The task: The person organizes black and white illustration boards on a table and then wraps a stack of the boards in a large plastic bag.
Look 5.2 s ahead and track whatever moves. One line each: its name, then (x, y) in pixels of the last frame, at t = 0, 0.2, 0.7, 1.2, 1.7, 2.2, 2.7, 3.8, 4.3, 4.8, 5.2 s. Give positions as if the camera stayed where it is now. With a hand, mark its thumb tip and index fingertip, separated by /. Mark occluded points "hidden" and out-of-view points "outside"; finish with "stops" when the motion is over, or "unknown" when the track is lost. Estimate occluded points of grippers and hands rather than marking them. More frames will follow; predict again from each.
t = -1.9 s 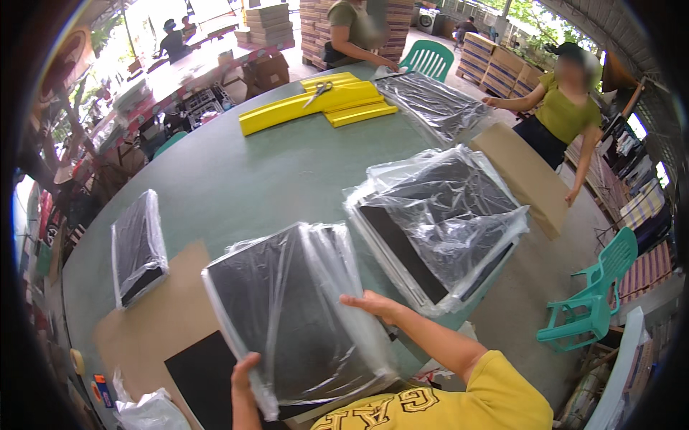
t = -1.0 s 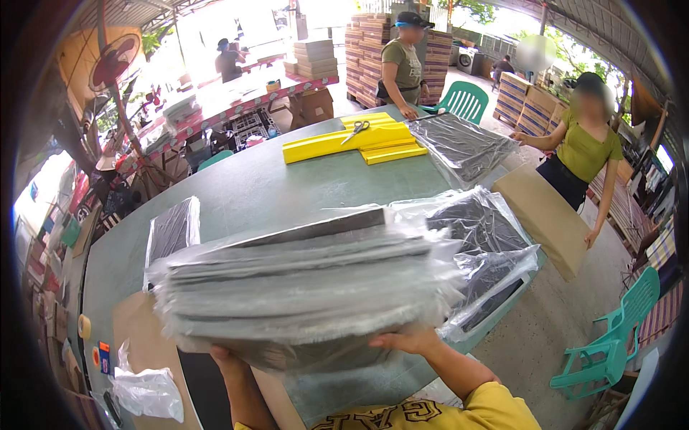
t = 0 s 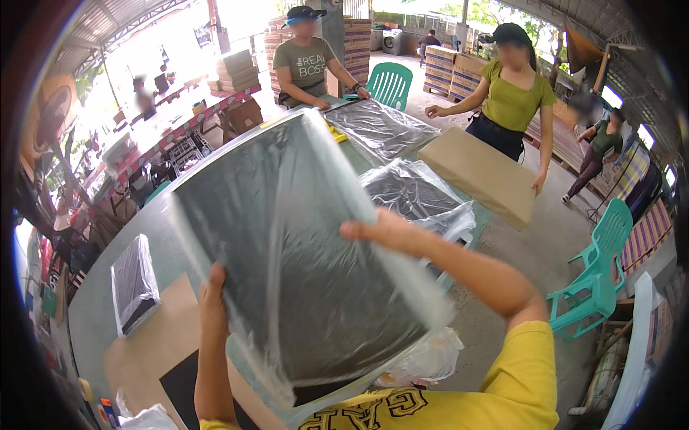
thick stack of plastic-wrapped black boards: (301, 258) (372, 222) (390, 219) (384, 212) stops
left hand: (211, 265)/(230, 261) (295, 217)/(305, 222) (340, 213)/(337, 223) (295, 360)/(289, 359) (463, 360)/(453, 358) (539, 390)/(540, 388) (516, 336)/(519, 330) (358, 356)/(350, 366) (368, 375)/(361, 388) stops
right hand: (342, 233)/(349, 227) (400, 169)/(402, 184) (414, 185)/(416, 196) (510, 232)/(523, 222) (554, 330)/(559, 326) (510, 366)/(509, 364) (515, 334)/(512, 334) (407, 171)/(403, 170) (401, 180)/(399, 180) (387, 161)/(386, 156) (396, 175)/(402, 185)

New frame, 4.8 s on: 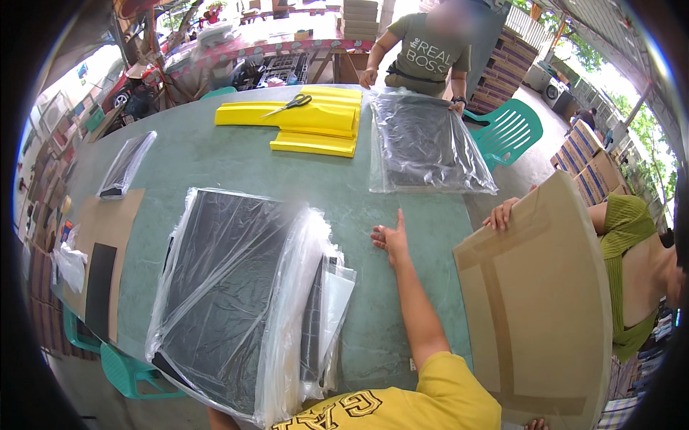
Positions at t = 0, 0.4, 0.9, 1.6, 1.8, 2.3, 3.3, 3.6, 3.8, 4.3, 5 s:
left hand: (193, 366)/(181, 368) (194, 366)/(182, 367) (188, 350)/(176, 351) (185, 348)/(173, 347) (185, 347)/(173, 347) (185, 348)/(174, 347) (204, 385)/(198, 385) (257, 426)/(260, 428) (267, 427)/(269, 428) outside outside
right hand: (380, 227)/(395, 218) (368, 254)/(369, 268) (382, 302)/(377, 315) (391, 314)/(384, 325) (391, 314)/(384, 324) (396, 314)/(384, 324) (325, 413)/(327, 410) (299, 408)/(301, 402) (293, 406)/(292, 400) outside outside

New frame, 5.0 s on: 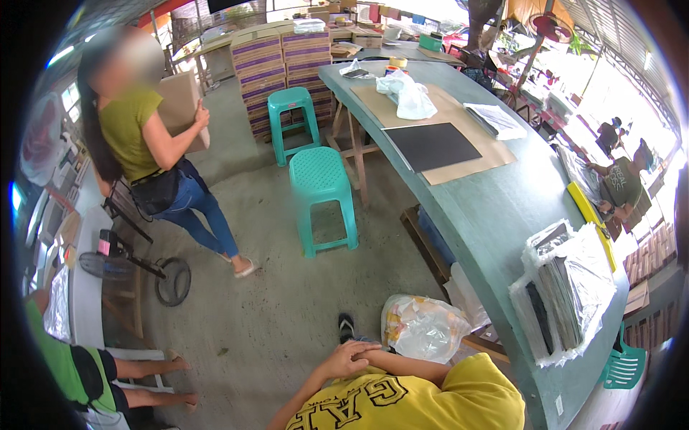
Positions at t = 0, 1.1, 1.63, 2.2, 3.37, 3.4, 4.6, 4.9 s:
thin stack of black and white boards: (433, 146) (433, 146) (436, 149) (431, 141) (436, 144) (436, 143) (373, 106) (370, 106)
left hand: (364, 364)/(376, 348) (377, 143)/(379, 144) (405, 144)/(405, 138) (403, 137)/(402, 138) (418, 135)/(415, 139) (417, 134)/(415, 137) (351, 125)/(356, 128) (342, 134)/(346, 137)
right hand: (340, 366)/(344, 361) (443, 186)/(446, 188) (452, 182)/(460, 189) (457, 166)/(453, 171) (459, 166)/(465, 167) (459, 166)/(464, 168) (383, 107)/(388, 109) (375, 104)/(379, 107)

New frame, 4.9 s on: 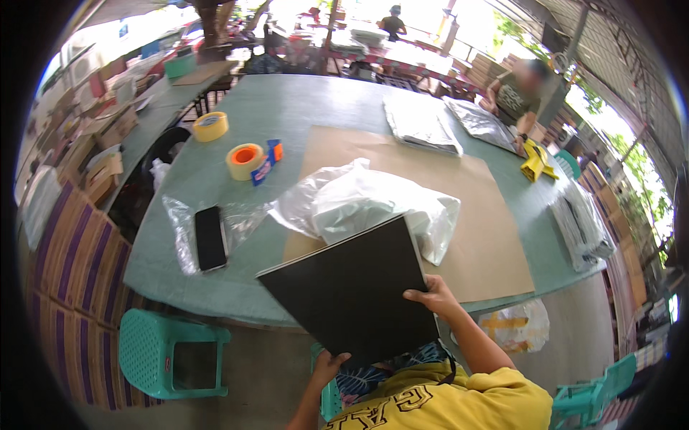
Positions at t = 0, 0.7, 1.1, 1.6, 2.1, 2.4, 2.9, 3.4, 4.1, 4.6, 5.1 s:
thin stack of black and white boards: (355, 292) (403, 302) (426, 306) (422, 301) (410, 307) (427, 300) (415, 301) (427, 286) (423, 293) stops
clear plastic bag: (377, 204) (377, 204) (377, 204) (403, 207) (420, 183) (365, 235) (391, 366) (399, 327) (379, 356) (389, 347) (375, 347)
left hand: (347, 356)/(342, 346) (353, 348)/(351, 338) (398, 217)/(397, 206) (410, 203)/(413, 194) (409, 167)/(412, 151) (382, 331)/(386, 307) (399, 352)/(394, 343) (365, 314)/(359, 324) (339, 338)/(327, 329) (333, 334)/(330, 336) (426, 349)/(414, 350)
right hand: (404, 295)/(401, 288) (442, 320)/(438, 314) (451, 315)/(448, 310) (452, 305)/(450, 302) (447, 296)/(450, 290) (455, 294)/(459, 291) (401, 363)/(395, 338) (437, 352)/(428, 330) (427, 343)/(425, 344) (454, 317)/(450, 316) (431, 331)/(422, 329)

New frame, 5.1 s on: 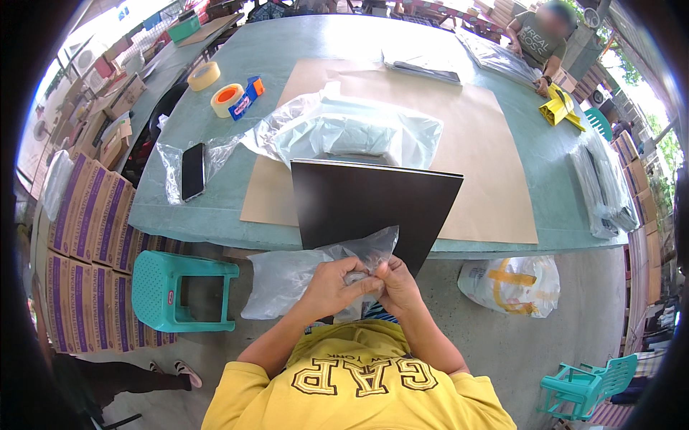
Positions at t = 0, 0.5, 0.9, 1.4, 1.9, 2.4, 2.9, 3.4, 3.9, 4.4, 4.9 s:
clear plastic bag: (323, 274) (365, 281) (350, 281) (350, 269) (364, 274) (348, 266) (343, 281) (370, 292) (339, 310) (384, 282) (374, 275)
clear plastic bag: hidden hidden hidden hidden hidden hidden hidden (274, 261) (283, 269) (286, 303) (271, 273)
left hand: (372, 283)/(362, 283) (364, 280)/(355, 277) (346, 264)/(339, 262) (310, 261)/(306, 262) (377, 283)/(370, 281) (345, 288)/(338, 282) (329, 272)/(326, 273) (381, 306)/(377, 292) (345, 279)/(344, 289) (317, 299)/(317, 293) (302, 297)/(296, 291)
right hand: (379, 263)/(373, 260) (371, 274)/(368, 265) (366, 294)/(365, 288) (385, 273)/(387, 275) (380, 265)/(383, 273) (370, 268)/(373, 270) (367, 275)/(369, 279) (402, 261)/(411, 232) (367, 323)/(356, 318) (432, 320)/(439, 311) (437, 290)/(438, 279)

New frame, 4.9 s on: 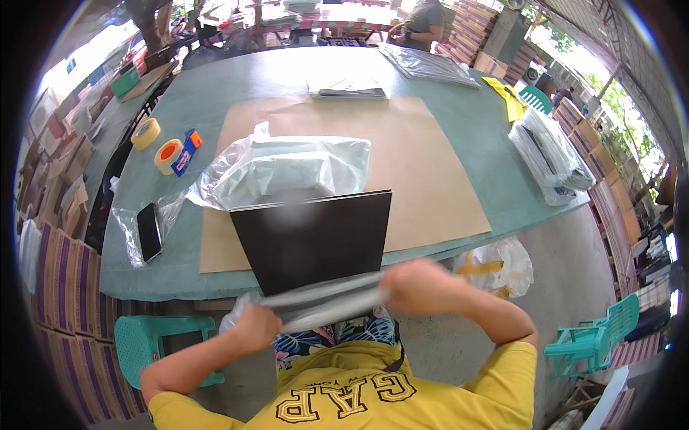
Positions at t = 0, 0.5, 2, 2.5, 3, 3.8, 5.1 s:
clear plastic bag: (323, 301) (291, 241) (343, 378) (340, 373) (338, 379) stops
clear plastic bag: (237, 317) (246, 315) (244, 342) (257, 320) (268, 299) (299, 264) (331, 261)
left hand: (271, 335)/(264, 330) (224, 245)/(216, 218) (275, 327)/(268, 316) (316, 364)/(324, 355) (327, 286)/(329, 288) (267, 251)/(266, 247) (322, 267)/(312, 268)
right hand: (392, 301)/(390, 290) (406, 221)/(395, 188) (389, 299)/(388, 295) (359, 359)/(345, 354) (326, 324)/(321, 314) (353, 260)/(355, 261) (317, 256)/(334, 257)

